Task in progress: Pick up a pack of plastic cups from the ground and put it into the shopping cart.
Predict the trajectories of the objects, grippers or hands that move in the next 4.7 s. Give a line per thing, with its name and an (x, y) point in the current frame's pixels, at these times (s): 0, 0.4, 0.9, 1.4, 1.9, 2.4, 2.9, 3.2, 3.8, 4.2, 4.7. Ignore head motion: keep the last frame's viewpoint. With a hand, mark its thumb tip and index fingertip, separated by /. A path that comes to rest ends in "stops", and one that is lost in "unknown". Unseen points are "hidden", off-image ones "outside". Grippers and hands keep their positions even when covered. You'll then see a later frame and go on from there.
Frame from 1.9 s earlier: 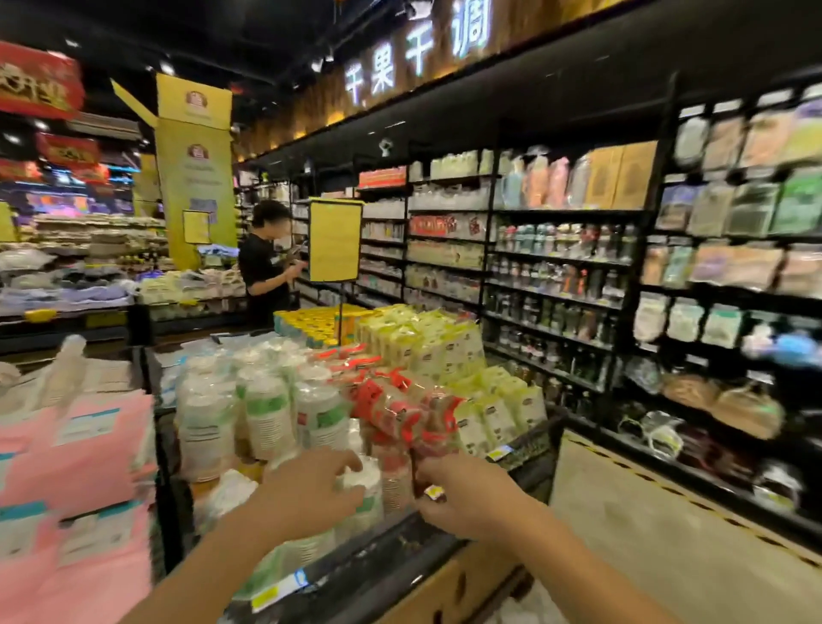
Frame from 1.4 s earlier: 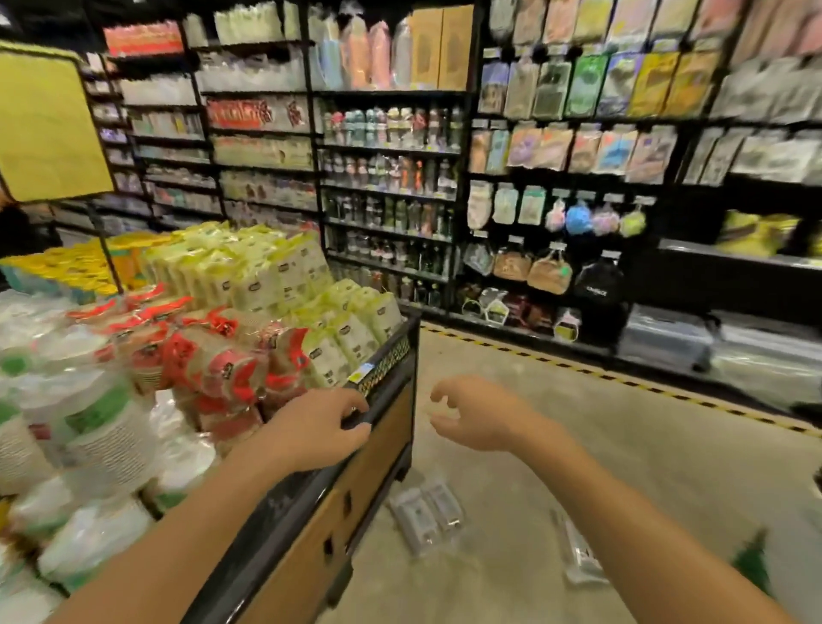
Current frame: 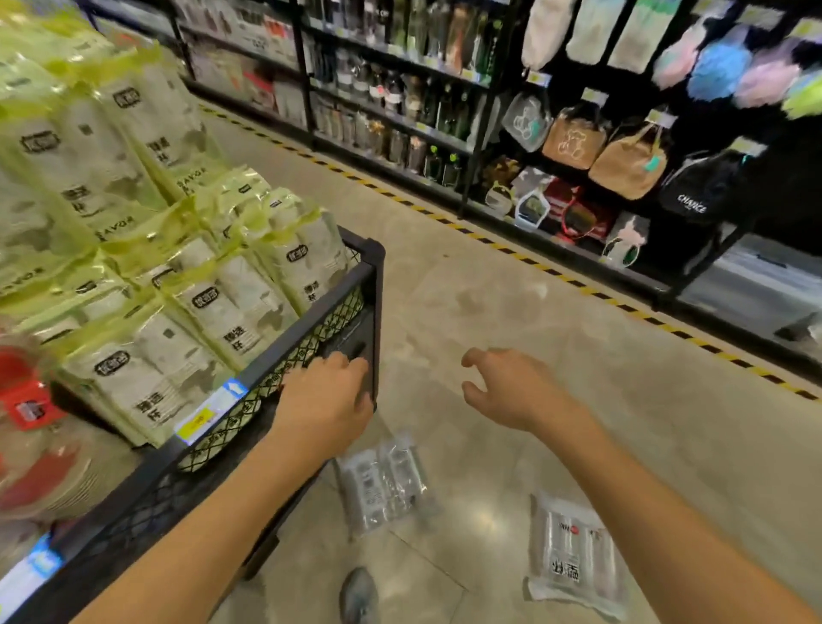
clear pack of plastic cups with white barcode labels: (383, 484) (383, 484) (385, 475) (409, 449) (502, 284) (454, 161) (200, 192) outside hidden hidden hidden
left hand: (370, 388)/(362, 368) (372, 420)/(366, 401) (364, 489)/(354, 469) (386, 453)/(375, 430) (463, 265)/(444, 232) (366, 88)/(326, 42) outside unknown
right hand: (462, 377)/(465, 356) (444, 394)/(441, 382) (409, 463)/(412, 444) (434, 442)/(440, 418) (544, 266)/(553, 232) (514, 108)/(523, 62) (230, 80)/(198, 12) outside unknown

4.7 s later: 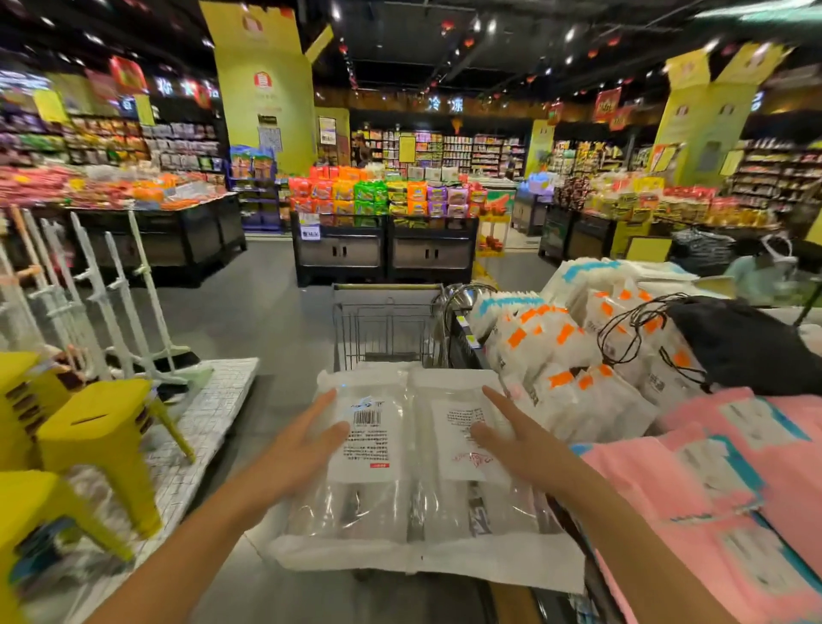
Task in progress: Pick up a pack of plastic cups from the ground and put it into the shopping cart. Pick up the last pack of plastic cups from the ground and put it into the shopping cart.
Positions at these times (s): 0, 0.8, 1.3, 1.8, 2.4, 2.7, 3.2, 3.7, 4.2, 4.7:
clear pack of plastic cups with white barcode labels: (417, 463) (380, 324) (390, 303) (386, 350) (383, 363) (385, 358) (385, 358) hidden hidden hidden
left hand: (347, 419)/(337, 384) (348, 305)/(343, 292) (362, 297)/(358, 285) (366, 348)/(362, 337) (364, 364)/(362, 350) (379, 333)/(375, 327) (422, 277)/(424, 276) (447, 283)/(460, 281) (436, 375)/(461, 384) outside
right hand: (469, 420)/(481, 384) (412, 311)/(424, 297) (412, 298)/(418, 287) (405, 348)/(412, 340) (402, 363)/(409, 351) (415, 336)/(417, 335) (452, 282)/(455, 282) (468, 295)/(483, 294) (424, 409)/(452, 431) unknown

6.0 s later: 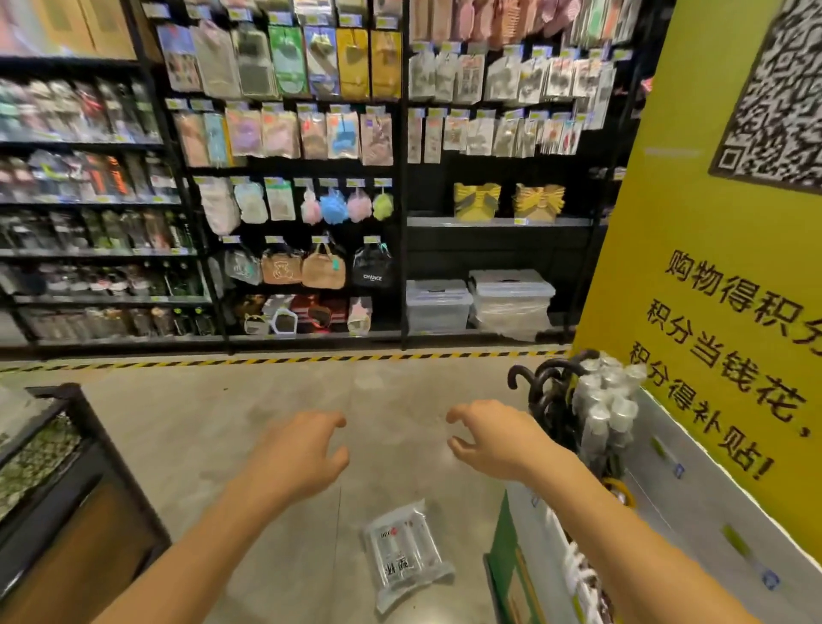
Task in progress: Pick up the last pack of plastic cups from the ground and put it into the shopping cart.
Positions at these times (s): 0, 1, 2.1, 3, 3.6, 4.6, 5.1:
clear pack of plastic cups with large black lettering: (405, 553) (405, 553) (391, 513) (276, 274) (134, 337) hidden hidden
left hand: (351, 441)/(350, 412) (353, 411)/(349, 410) (370, 488)/(361, 473) (239, 243)/(213, 230) (96, 300)/(8, 301) unknown
right hand: (446, 433)/(444, 411) (411, 410)/(411, 401) (405, 479)/(407, 462) (298, 236)/(292, 221) (158, 269)/(126, 251) unknown

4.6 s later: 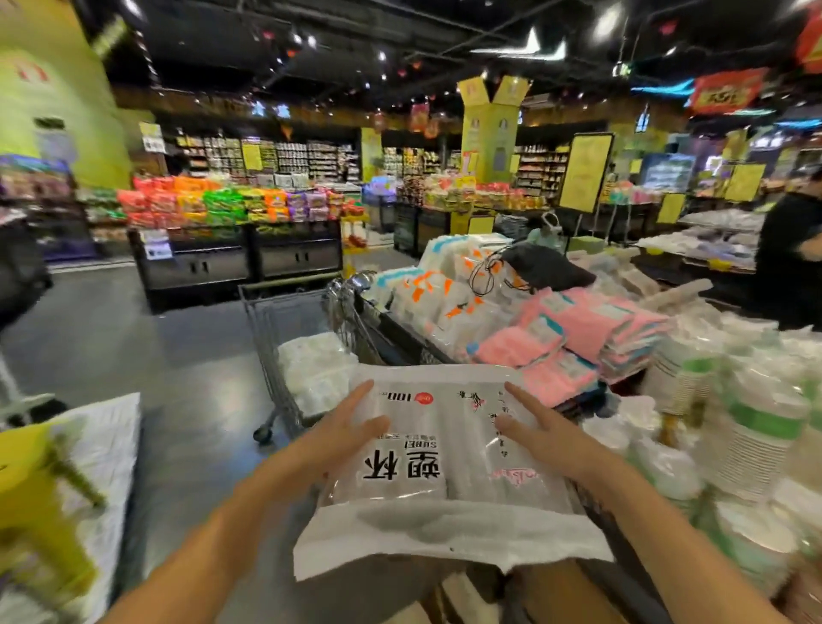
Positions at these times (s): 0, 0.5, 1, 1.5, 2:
clear pack of plastic cups with large black lettering: (443, 461) (401, 386) (358, 336) (335, 312) (324, 331)
left hand: (397, 421)/(374, 382) (366, 354)/(348, 333) (326, 312)/(314, 297) (310, 291)/(299, 279) (304, 323)/(294, 310)
right hand: (496, 419)/(506, 383) (434, 345)/(435, 324) (381, 302)/(385, 289) (353, 284)/(354, 274) (337, 310)/(338, 302)

